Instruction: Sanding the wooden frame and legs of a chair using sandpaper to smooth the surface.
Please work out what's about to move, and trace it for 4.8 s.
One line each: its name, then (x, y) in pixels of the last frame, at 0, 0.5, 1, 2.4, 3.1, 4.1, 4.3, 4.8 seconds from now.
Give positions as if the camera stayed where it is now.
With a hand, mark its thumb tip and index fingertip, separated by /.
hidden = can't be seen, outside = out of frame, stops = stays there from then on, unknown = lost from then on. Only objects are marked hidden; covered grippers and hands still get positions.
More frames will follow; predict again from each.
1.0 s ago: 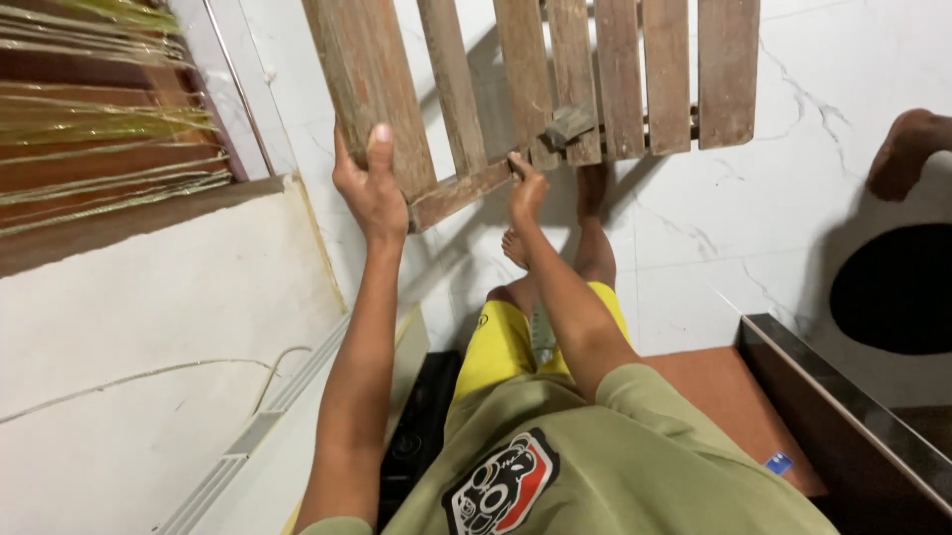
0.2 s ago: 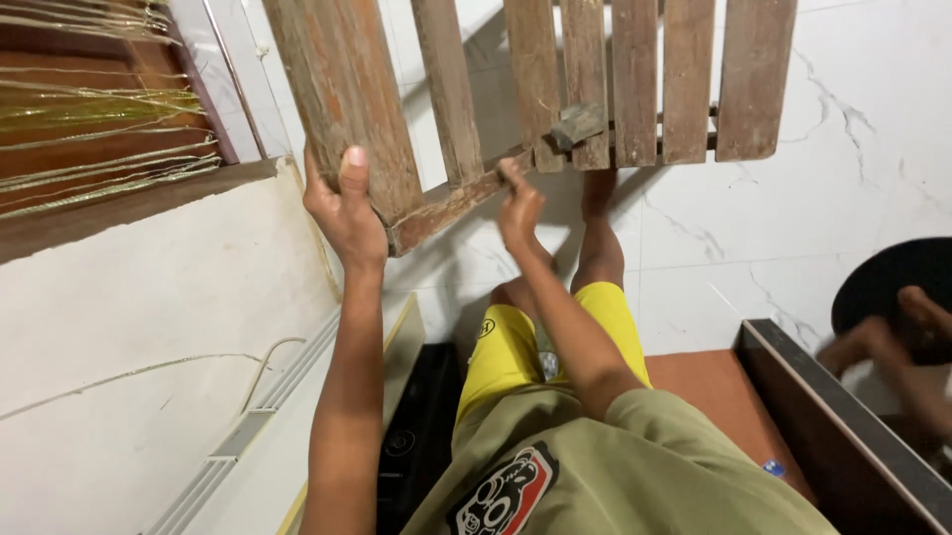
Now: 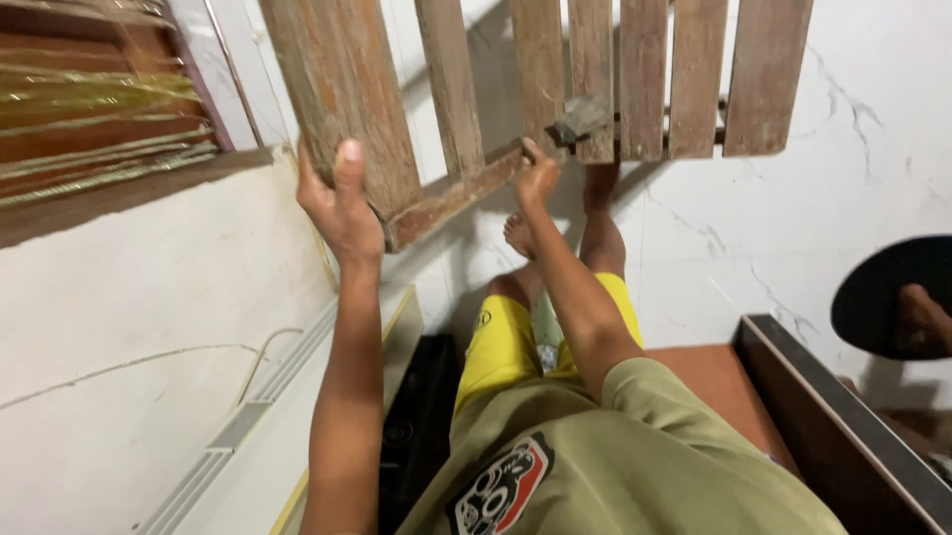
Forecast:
wooden slatted chair: (538, 80) (541, 72) (543, 80) (545, 79) (532, 83) (547, 145) (549, 135) (557, 127)
small piece of sandpaper: (527, 153) (512, 160) (495, 179) (521, 163) (503, 179) (501, 188) (454, 210) (493, 194)
left hand: (345, 144)/(310, 106) (352, 142)/(312, 107) (359, 147)/(316, 111) (351, 153)/(311, 118) (346, 149)/(311, 114) (362, 169)/(332, 125) (360, 161)/(323, 122) (367, 161)/(339, 124)
right hand: (526, 155)/(525, 140) (511, 166)/(505, 149) (505, 204)/(492, 168) (527, 174)/(518, 150) (508, 194)/(495, 167) (501, 203)/(503, 180) (472, 255)/(450, 207) (497, 198)/(492, 185)

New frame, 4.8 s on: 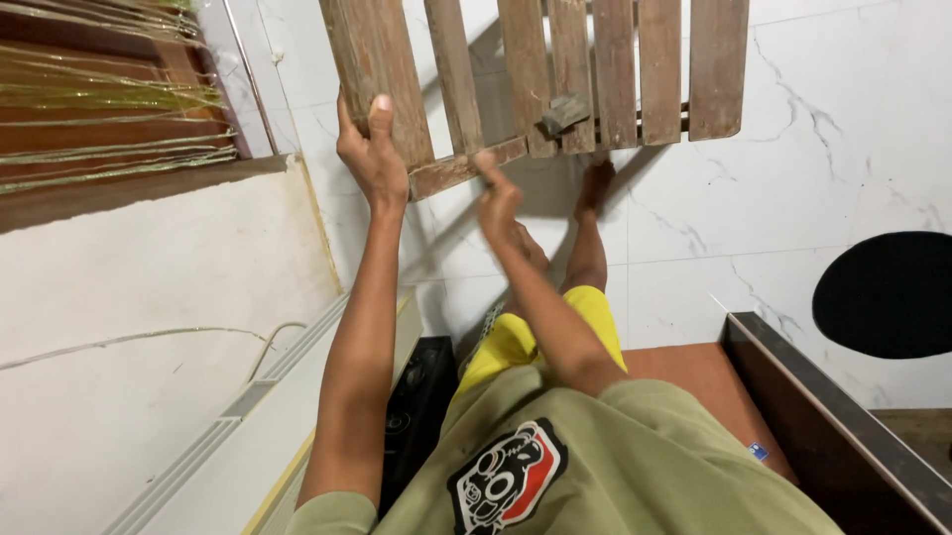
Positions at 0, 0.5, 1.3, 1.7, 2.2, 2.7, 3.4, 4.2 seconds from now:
wooden slatted chair: (528, 77) (523, 72) (546, 84) (558, 82) (569, 80) (575, 75) (554, 61) (547, 56)
small piece of sandpaper: (483, 165) (494, 159) (496, 162) (501, 166) (507, 162) (497, 165) (494, 166) (521, 148)
left hand: (379, 98)/(356, 79) (388, 97)/(359, 73) (431, 94)/(393, 62) (444, 88)/(405, 56) (460, 85)/(418, 52) (436, 84)/(402, 53) (415, 89)/(380, 55) (406, 103)/(375, 72)
right hand: (487, 167)/(482, 157) (506, 187)/(492, 152) (508, 194)/(494, 157) (515, 212)/(499, 159) (517, 204)/(503, 155) (508, 202)/(495, 158) (502, 187)/(490, 161) (518, 158)/(518, 143)

